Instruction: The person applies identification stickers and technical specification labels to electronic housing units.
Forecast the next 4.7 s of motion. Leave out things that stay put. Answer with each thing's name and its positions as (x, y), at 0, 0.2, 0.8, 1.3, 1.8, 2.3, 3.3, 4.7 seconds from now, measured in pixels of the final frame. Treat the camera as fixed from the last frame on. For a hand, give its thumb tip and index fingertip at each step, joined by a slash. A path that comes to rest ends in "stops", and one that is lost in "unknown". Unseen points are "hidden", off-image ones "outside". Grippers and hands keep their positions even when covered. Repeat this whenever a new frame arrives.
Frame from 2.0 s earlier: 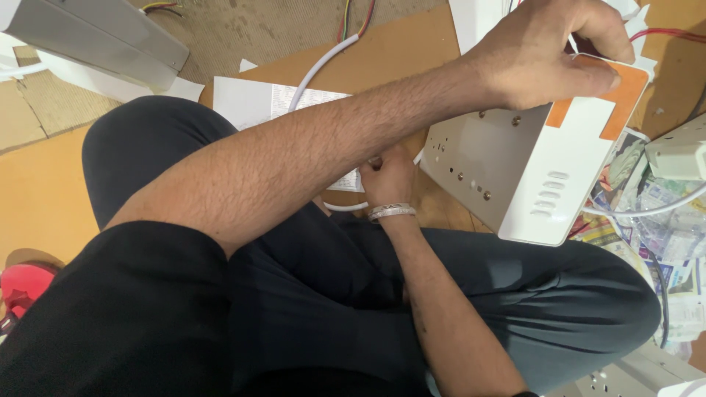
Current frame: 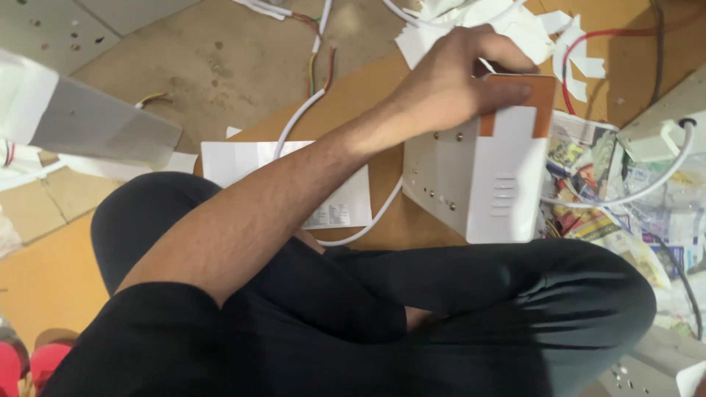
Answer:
white housing unit with orange sticker: (485, 160) (486, 161) (488, 166) (488, 172) (479, 169) (476, 177) (470, 176) (478, 181)
small white specification label: hidden hidden hidden hidden (562, 161) (510, 143) (497, 142) (545, 132)
left hand: (522, 91)/(526, 75) (518, 94)/(521, 79) (518, 99)/(518, 83) (514, 99)/(517, 87) (509, 99)/(514, 88) (507, 104)/(511, 95) (503, 101)/(507, 93) (506, 106)/(514, 106)

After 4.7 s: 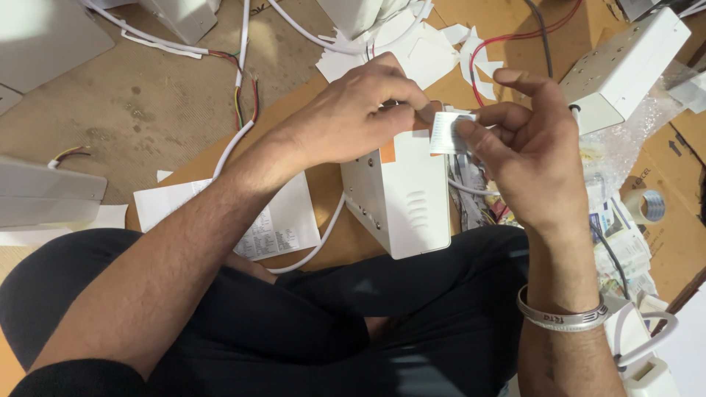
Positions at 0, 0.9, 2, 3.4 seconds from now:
white housing unit with orange sticker: (402, 185) (400, 184) (412, 227) (419, 227)
small white specification label: (450, 132) (426, 130) (421, 204) (424, 215)
left hand: (411, 114)/(420, 112) (413, 128)/(413, 117) (432, 175)/(426, 154) (432, 178)/(427, 161)
right hand: (470, 126)/(501, 77) (436, 150)/(453, 124) (436, 214)/(424, 228) (437, 223)/(429, 237)

